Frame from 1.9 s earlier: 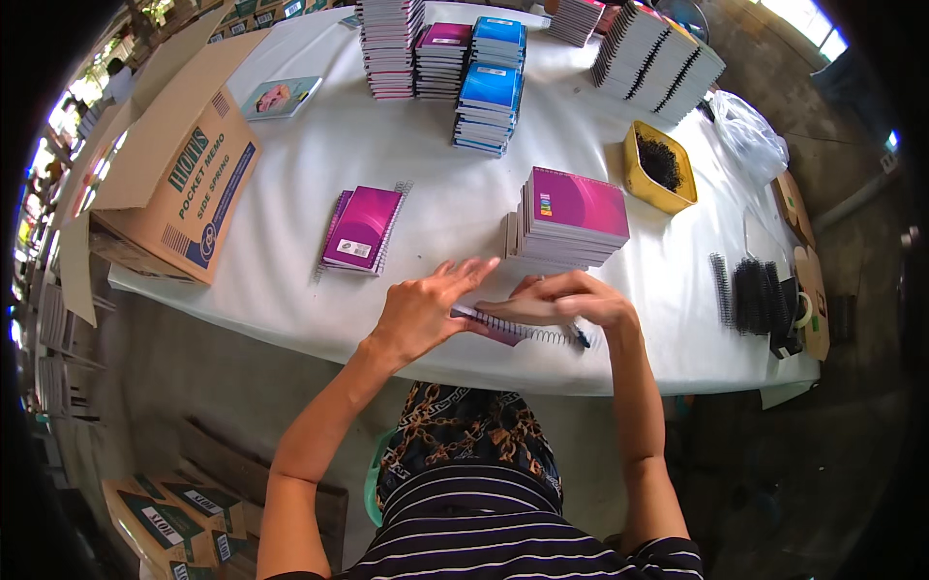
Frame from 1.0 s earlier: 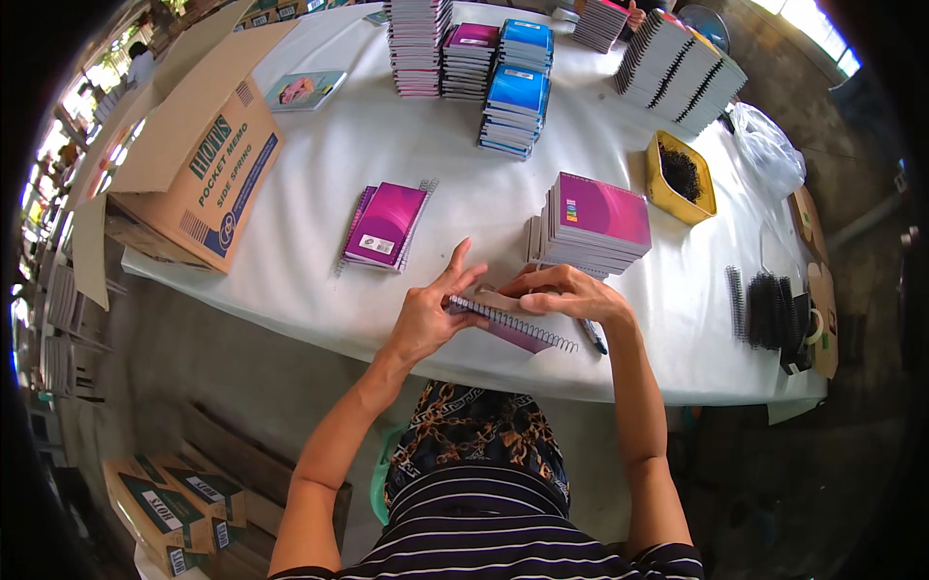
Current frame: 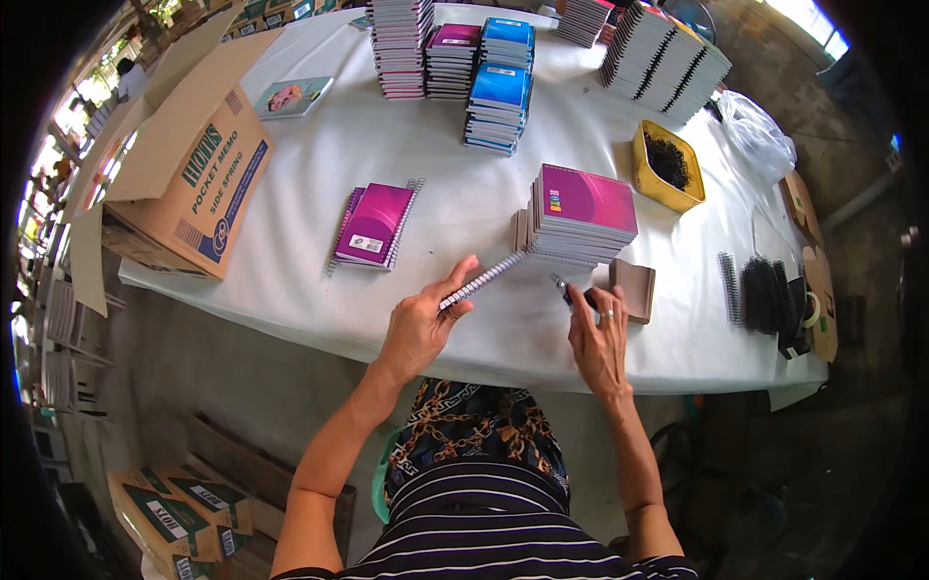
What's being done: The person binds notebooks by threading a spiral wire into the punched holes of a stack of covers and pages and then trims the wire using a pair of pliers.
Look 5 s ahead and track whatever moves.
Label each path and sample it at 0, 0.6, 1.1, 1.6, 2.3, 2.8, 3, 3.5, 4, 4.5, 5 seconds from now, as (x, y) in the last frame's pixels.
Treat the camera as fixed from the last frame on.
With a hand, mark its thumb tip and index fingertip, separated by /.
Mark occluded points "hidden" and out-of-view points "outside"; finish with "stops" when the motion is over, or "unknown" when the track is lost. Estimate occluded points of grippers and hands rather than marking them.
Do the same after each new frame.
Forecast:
blue-handled pliers: (572, 294) (496, 341) (559, 301) stops
magenta notebook: (473, 286) (467, 270) (411, 253) (376, 222) (364, 222) stops
magenta notebook: (588, 200) (588, 200) (588, 200) (588, 200) (596, 201) (608, 196) (601, 197) (676, 208) (628, 188) (626, 226) (503, 329)
black spiral wire: (482, 280) (479, 268) (414, 245) (404, 224) stops
left hand: (479, 311)/(468, 257) (461, 301)/(460, 245) (350, 239)/(385, 190) (364, 216)/(356, 184) (416, 216)/(407, 160) (495, 232)/(454, 167) (516, 232)/(484, 161) (565, 235)/(578, 166) (576, 210)/(575, 198) (543, 248)/(536, 178) (482, 332)/(437, 255)
right hand: (571, 321)/(569, 287) (498, 348)/(483, 327) (448, 289)/(445, 238) (419, 216)/(420, 186) (626, 194)/(628, 202) (652, 192)/(650, 190) (635, 182)/(641, 181) (702, 213)/(697, 206) (659, 182)/(648, 189) (657, 214)/(657, 200) (518, 340)/(538, 323)

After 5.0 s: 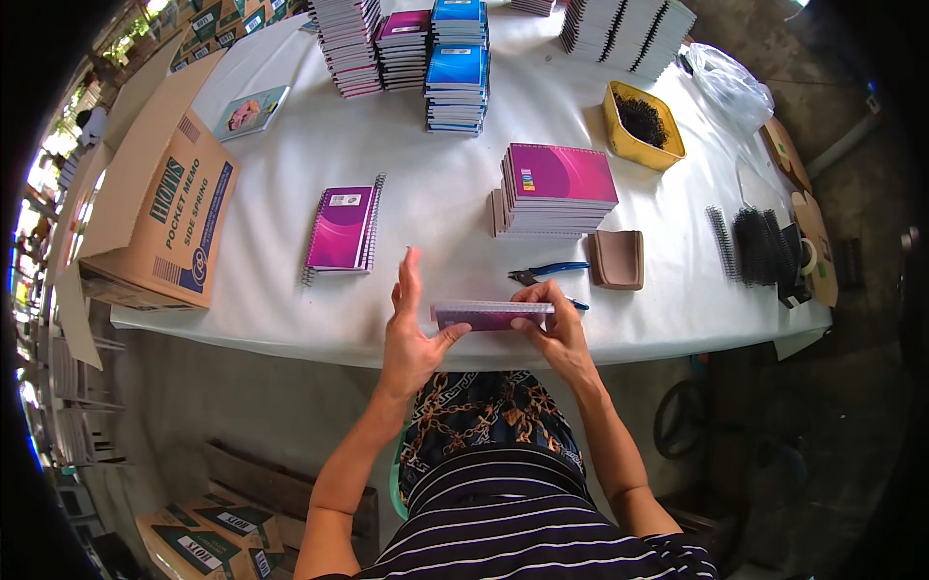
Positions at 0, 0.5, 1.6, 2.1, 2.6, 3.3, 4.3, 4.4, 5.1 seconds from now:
brown rubber pad: (615, 260) (615, 260) (615, 260) (615, 260) (615, 260) (615, 260) (551, 316) (540, 318) (527, 311)
magenta notebook: (492, 315) (481, 327) (481, 318) (477, 316) (476, 315) (479, 316) (471, 325) (468, 323) (458, 316)
black spiral wire: hidden hidden (706, 207) (697, 204) (570, 309) (588, 313) (554, 341) (562, 337) (544, 336)
left hand: (471, 321)/(414, 249) (482, 339)/(406, 258) (518, 328)/(531, 278) (518, 326)/(531, 272) (519, 325)/(539, 273) (526, 331)/(547, 292) (489, 338)/(500, 294) (486, 336)/(493, 294) (488, 337)/(481, 297)
right hand: (509, 323)/(528, 303) (489, 335)/(497, 324) (709, 210)/(712, 205) (692, 205)/(688, 191) (546, 315)/(542, 301) (549, 331)/(547, 311) (592, 330)/(550, 311) (587, 329)/(549, 310) (565, 325)/(537, 306)

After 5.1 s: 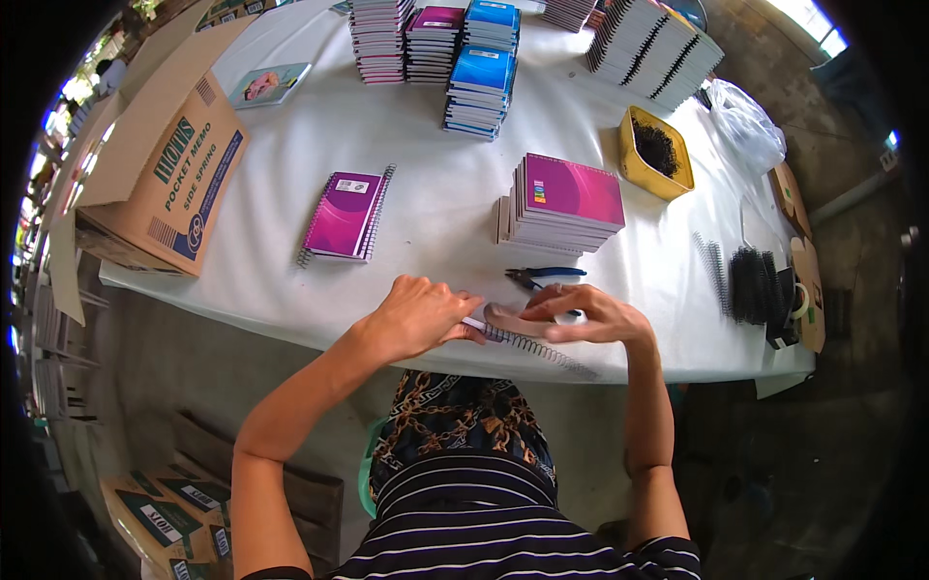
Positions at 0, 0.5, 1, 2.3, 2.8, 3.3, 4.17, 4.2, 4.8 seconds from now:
brown rubber pad: (523, 322) (507, 306) (528, 297) (641, 282) stops
blue-handled pliers: (541, 277) (541, 277) (541, 277) (540, 275) (476, 330) (520, 293) (556, 292) stops
magenta notebook: (450, 319) (455, 313) (471, 316) (438, 261) (446, 267) (398, 214) (349, 206) stops
magenta notebook: (573, 191) (573, 191) (573, 191) (573, 191) (573, 191) (573, 191) (585, 212) (569, 234) (463, 317)
black spiral wire: (534, 349) (512, 343) (505, 321) (447, 255) (466, 270) (408, 214) (377, 209) stops
left hand: (478, 343)/(476, 303) (463, 334)/(470, 275) (461, 321)/(445, 230) (445, 287)/(436, 239) (459, 307)/(445, 261) (400, 251)/(379, 200) (468, 256)/(421, 180) (466, 260)/(418, 185) (505, 330)/(515, 275)
right hand: (558, 341)/(530, 319) (567, 324)/(525, 307) (555, 311)/(518, 296) (542, 296)/(544, 267) (471, 348)/(474, 321) (516, 310)/(516, 292) (625, 221)/(627, 228) (607, 239)/(610, 242) (542, 309)/(548, 291)

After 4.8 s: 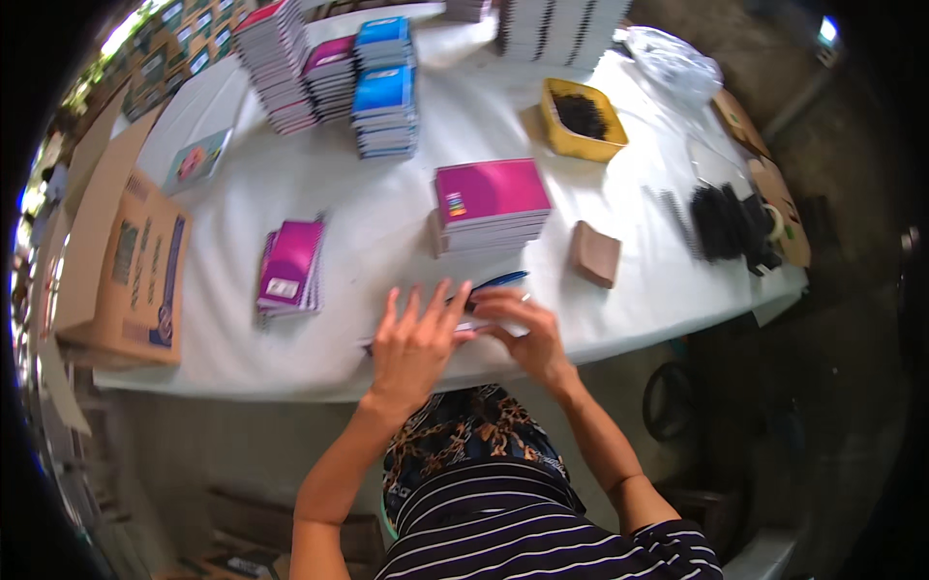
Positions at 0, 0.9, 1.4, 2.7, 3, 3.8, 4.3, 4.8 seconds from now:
brown rubber pad: (594, 254) (594, 254) (594, 254) (500, 317) (465, 315) (454, 308) (433, 315) (416, 311)
black spiral wire: hidden (528, 314) (519, 317) (494, 346) (503, 349) (468, 323) (459, 343) (431, 333)
left hand: (469, 340)/(463, 284) (466, 338)/(461, 282) (467, 334)/(472, 283) (438, 358)/(455, 302) (450, 349)/(447, 266) (426, 339)/(417, 256) (414, 349)/(400, 262) (400, 341)/(365, 267)
right hand: (502, 309)/(501, 290) (500, 323)/(492, 303) (489, 328)/(484, 308) (541, 338)/(505, 300) (492, 331)/(459, 309) (476, 313)/(443, 300) (455, 321)/(428, 309) (430, 320)/(415, 307)

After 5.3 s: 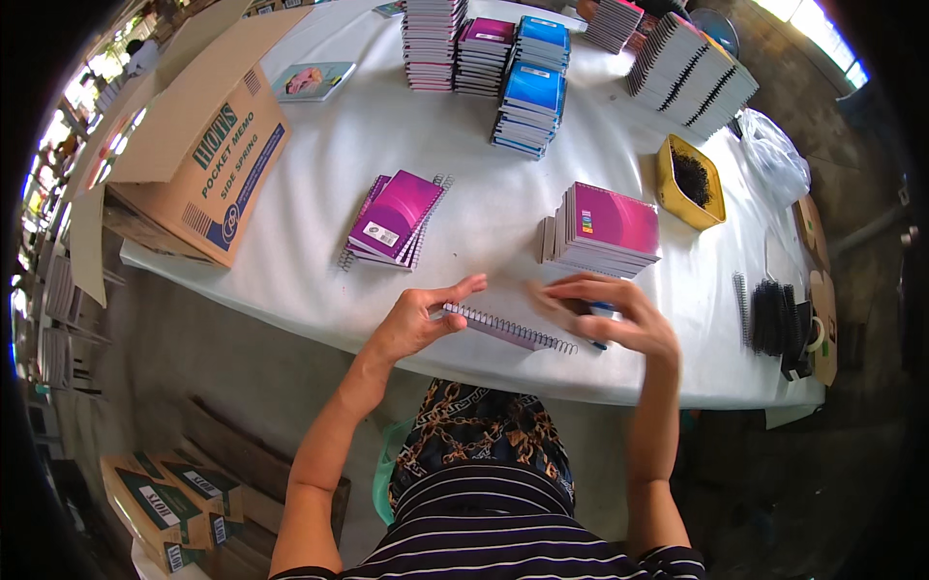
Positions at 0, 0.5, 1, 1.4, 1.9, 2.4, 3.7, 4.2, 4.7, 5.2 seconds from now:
brown rubber pad: (560, 307) (673, 313) stops
blue-handled pliers: (597, 322) (578, 309) (517, 357) (508, 354) (552, 295) (575, 298) stops
magenta notebook: (496, 328) (491, 308) (490, 282) (493, 282) (417, 187) (404, 185) (387, 214) stops
magenta notebook: (615, 219) (615, 219) (615, 219) (615, 219) (615, 219) (615, 219) (637, 222) (511, 324) stops
black spiral wire: (509, 328) (499, 298) (502, 286) (504, 286) (435, 188) (377, 186) hidden (420, 218) stops
black spiral wire: hidden hidden hidden hidden hidden hidden hidden hidden (757, 291) (732, 273)
left hand: (471, 329)/(478, 270) (473, 322)/(482, 276) (488, 326)/(486, 274) (472, 321)/(487, 271) (410, 222)/(426, 175) (347, 163)/(355, 133) (477, 224)/(460, 160) (507, 333)/(458, 245) (539, 338)/(555, 289) (539, 342)/(551, 288)
right hand: (579, 324)/(557, 296) (575, 335)/(586, 300) (509, 373)/(518, 335) (505, 369)/(504, 343) (527, 294)/(529, 266) (425, 193)/(422, 180) (654, 214)/(665, 222) (513, 335)/(526, 326) (731, 279)/(736, 274) (725, 279)/(725, 273)

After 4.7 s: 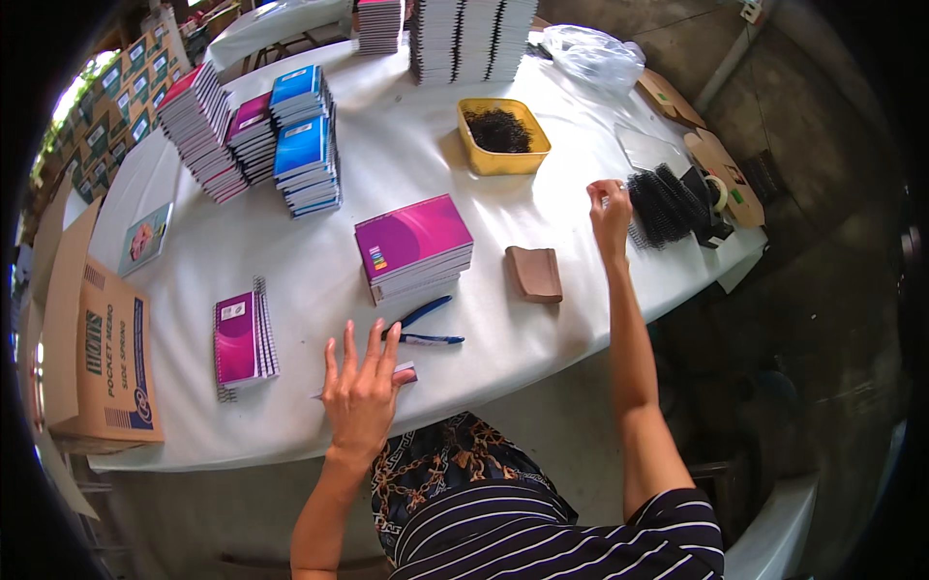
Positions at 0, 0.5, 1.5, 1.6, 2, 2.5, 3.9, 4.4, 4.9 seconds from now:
brown rubber pad: (534, 274) (534, 274) (534, 274) (534, 274) (529, 272) (430, 352) (365, 362) (345, 363) (489, 290)
magenta notebook: (372, 384) (365, 387) (364, 388) (364, 389) (368, 402) (359, 401) (354, 386) (349, 387) (359, 380)
black spiral wire: (615, 193) (581, 192) (469, 353) (469, 347) (448, 395) (459, 367) (399, 378) (378, 380) (373, 362)
left hand: (405, 375)/(389, 327) (406, 379)/(384, 329) (414, 377)/(409, 331) (414, 379)/(411, 334) (425, 408)/(425, 364) (402, 397)/(386, 334) (367, 394)/(334, 313) (359, 394)/(307, 315) (340, 386)/(342, 352)
right hand: (582, 198)/(584, 190) (578, 202)/(574, 196) (429, 368)/(423, 350) (426, 369)/(422, 352) (532, 299)/(523, 267) (455, 355)/(432, 352) (393, 364)/(380, 354) (372, 355)/(364, 353) (512, 308)/(505, 281)

